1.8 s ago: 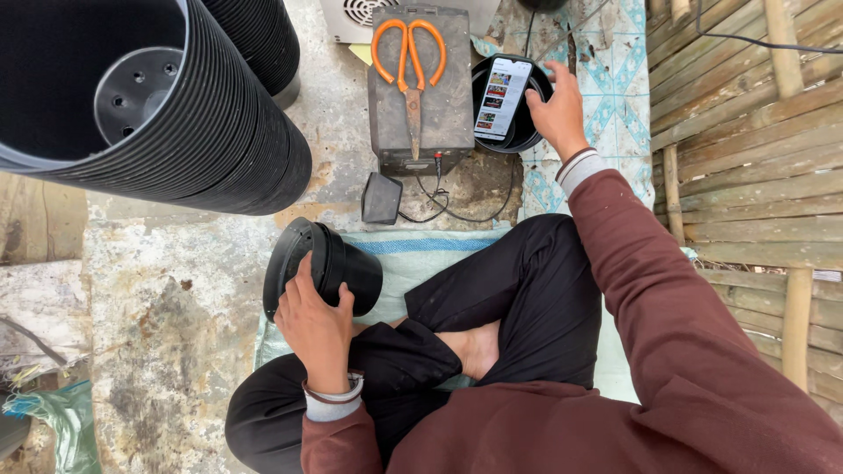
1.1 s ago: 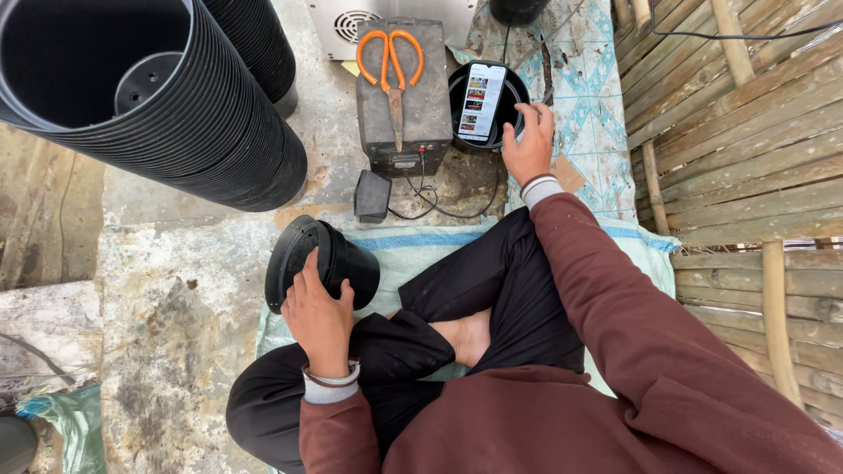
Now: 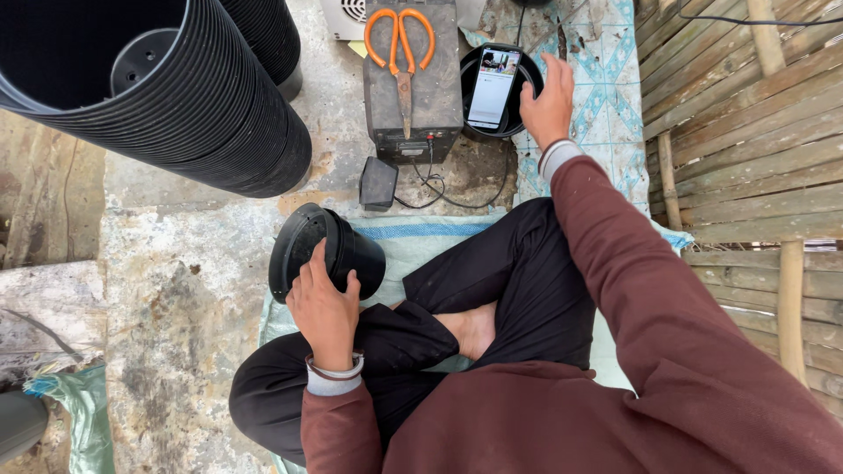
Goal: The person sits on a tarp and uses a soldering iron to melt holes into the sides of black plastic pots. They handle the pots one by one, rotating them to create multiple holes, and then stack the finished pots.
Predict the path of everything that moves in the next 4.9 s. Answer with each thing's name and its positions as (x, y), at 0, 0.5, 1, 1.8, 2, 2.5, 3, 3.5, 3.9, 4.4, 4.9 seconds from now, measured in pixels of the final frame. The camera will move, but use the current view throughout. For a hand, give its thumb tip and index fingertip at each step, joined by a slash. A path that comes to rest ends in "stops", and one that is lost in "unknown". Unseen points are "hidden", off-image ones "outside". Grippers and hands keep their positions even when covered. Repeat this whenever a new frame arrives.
left hand: (353, 273)/(321, 240) (356, 272)/(325, 239) (361, 272)/(330, 238) stops
right hand: (525, 79)/(544, 45) (471, 62)/(533, 55) (469, 62)/(522, 62) (468, 64)/(518, 67) (469, 64)/(519, 67) (468, 64)/(518, 67) (465, 65)/(518, 66) (465, 77)/(520, 62) (469, 71)/(523, 59) (543, 95)/(569, 75) (526, 97)/(543, 79)

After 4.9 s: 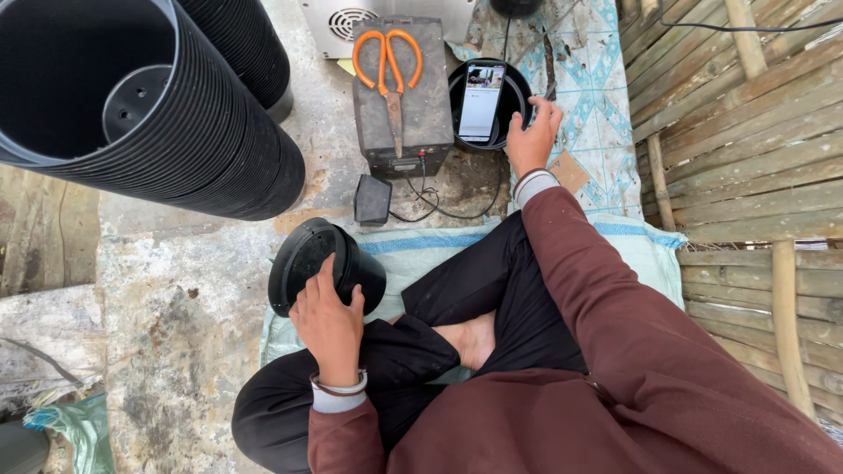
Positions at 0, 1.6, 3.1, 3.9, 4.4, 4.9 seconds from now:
nested black plastic pots: (331, 270) (373, 271) (388, 269) stops
small black speaker: (373, 200) (373, 200) (377, 188) (388, 208) (376, 210) (354, 197)
white and blue soldering iron: hidden hidden (602, 202) (622, 168) (508, 64) (456, 67)
left hand: (359, 289)/(331, 256) (365, 295)/(323, 276) (396, 215)/(352, 171) (403, 230)/(354, 186) (394, 232)/(338, 185) (376, 218)/(316, 171)

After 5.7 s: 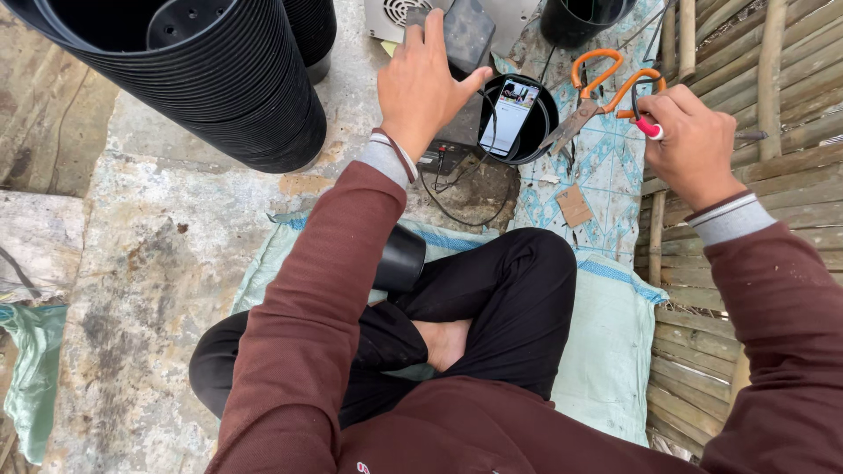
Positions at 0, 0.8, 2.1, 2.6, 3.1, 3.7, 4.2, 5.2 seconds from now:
nested black plastic pots: (395, 257) (395, 257) (395, 257) (395, 257) (395, 257) (371, 246) (386, 259) (392, 257)
orange-handled scissors: (593, 105) (559, 169) outside outside outside outside stops
small black speaker: (468, 36) (453, 44) hidden hidden hidden hidden hidden hidden
white and blue soldering iron: (665, 130) (678, 174) hidden hidden hidden (523, 246) (489, 256) (441, 242)
left hand: (483, 71)/(434, 13) (465, 148)/(455, 122) outside outside outside (383, 257)/(335, 215) (371, 267)/(361, 221) (378, 265)/(366, 218)
right hand: (651, 120)/(647, 117) (623, 175)/(615, 162) unknown

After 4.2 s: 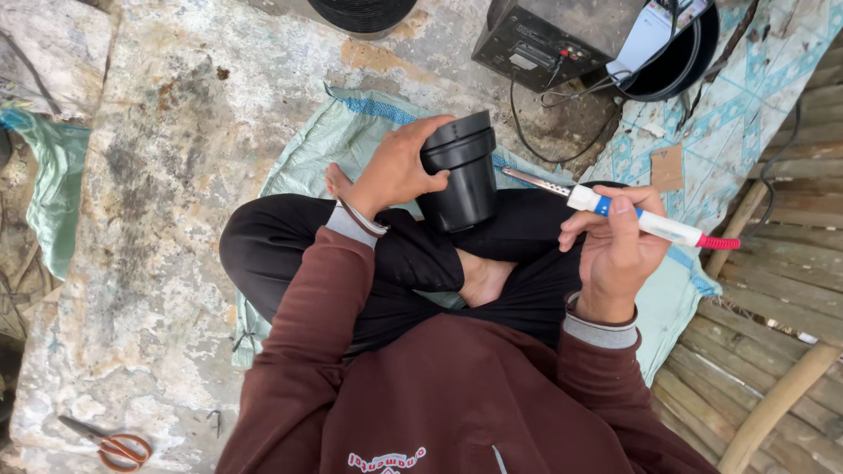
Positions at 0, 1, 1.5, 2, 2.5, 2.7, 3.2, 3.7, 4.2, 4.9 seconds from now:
nested black plastic pots: (457, 172) (464, 172) (467, 172) (467, 174) (465, 173) (464, 172) (463, 172) (463, 173) (462, 171) (486, 287)
white and blue soldering iron: (609, 207) (558, 173) (542, 168) (542, 170) (534, 164) (529, 157) (524, 150) (515, 151) (511, 153) (619, 178)
left hand: (444, 177)/(450, 118) (452, 178)/(457, 116) (455, 179)/(460, 116) (455, 180)/(460, 118) (453, 179)/(458, 118) (452, 179)/(457, 117) (449, 177)/(454, 115) (450, 178)/(453, 115) (447, 177)/(452, 115) (426, 278)/(461, 216)
right hand: (625, 199)/(608, 195) (539, 161)/(540, 159) (522, 157)/(525, 157) (520, 159)/(523, 159) (511, 155)/(514, 155) (505, 147)/(509, 147) (500, 143)/(505, 144) (491, 144)/(498, 144) (486, 147)/(493, 145) (641, 181)/(615, 155)

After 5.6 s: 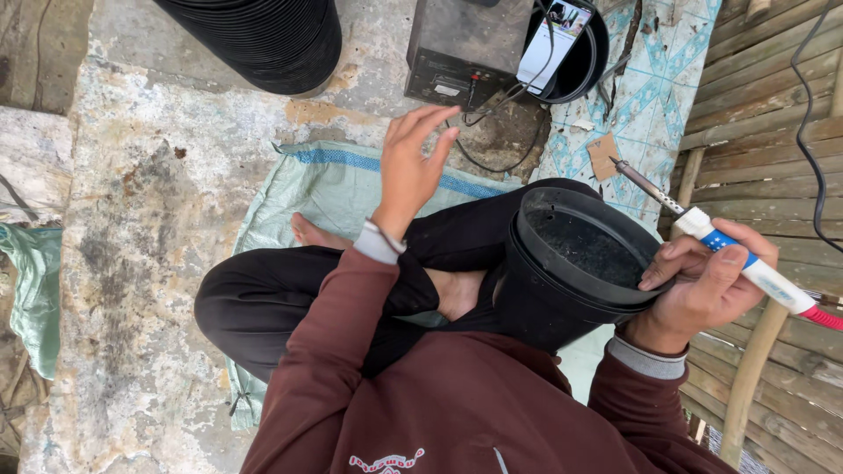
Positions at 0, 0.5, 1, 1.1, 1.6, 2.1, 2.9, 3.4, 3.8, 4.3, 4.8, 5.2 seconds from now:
nested black plastic pots: (573, 270) (577, 264) (562, 261) (556, 260) (454, 240) (421, 233) (403, 193) stops
white and blue soldering iron: (722, 245) (725, 239) (707, 230) (703, 227) (541, 146) (493, 143) (541, 180) (497, 187) (481, 185) (473, 185) (467, 184) (468, 189)
left hand: (455, 132)/(455, 108) (507, 113)/(507, 109) (511, 124)/(503, 101) (509, 127)/(498, 102) (385, 254)/(387, 199) (400, 261)/(383, 212) (399, 203)/(389, 149) (393, 203)/(384, 150) stops
right hand: (748, 254)/(722, 232) (751, 247)/(722, 227) (734, 236)/(705, 218) (727, 232)/(700, 214) (553, 137)/(536, 134) (493, 138)/(483, 127) (530, 172)/(524, 162) (479, 179)/(477, 176) (464, 179)/(461, 176) (454, 179)/(454, 175) stops

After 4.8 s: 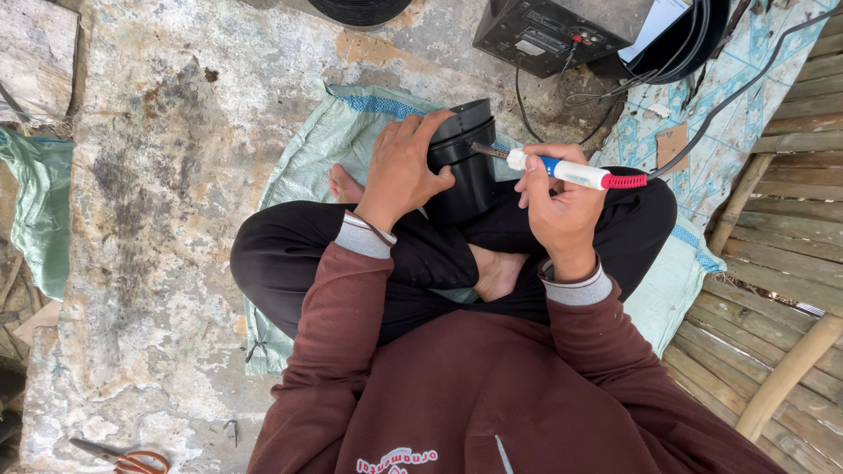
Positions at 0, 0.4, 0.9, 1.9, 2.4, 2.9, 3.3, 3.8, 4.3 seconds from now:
nested black plastic pots: (458, 162) (458, 161) (458, 163) (456, 163) (456, 166) (457, 162) (495, 226) (478, 220) (469, 170)
white and blue soldering iron: (551, 166) (550, 171) (548, 171) (527, 161) (522, 162) (532, 170) (648, 136) (596, 117) (609, 141)
left hand: (446, 171)/(447, 111) (446, 171)/(449, 112) (446, 172)/(449, 113) (443, 172)/(443, 114) (442, 177)/(443, 118) (442, 174)/(441, 118) (427, 225)/(436, 157) (447, 255)/(450, 137) (469, 184)/(463, 126)
right hand: (529, 159)/(529, 154) (531, 163)/(531, 158) (530, 163)/(530, 158) (506, 156)/(509, 151) (501, 155)/(506, 150) (512, 167)/(516, 157) (646, 131)/(634, 111) (593, 108)/(582, 97) (593, 128)/(591, 123)

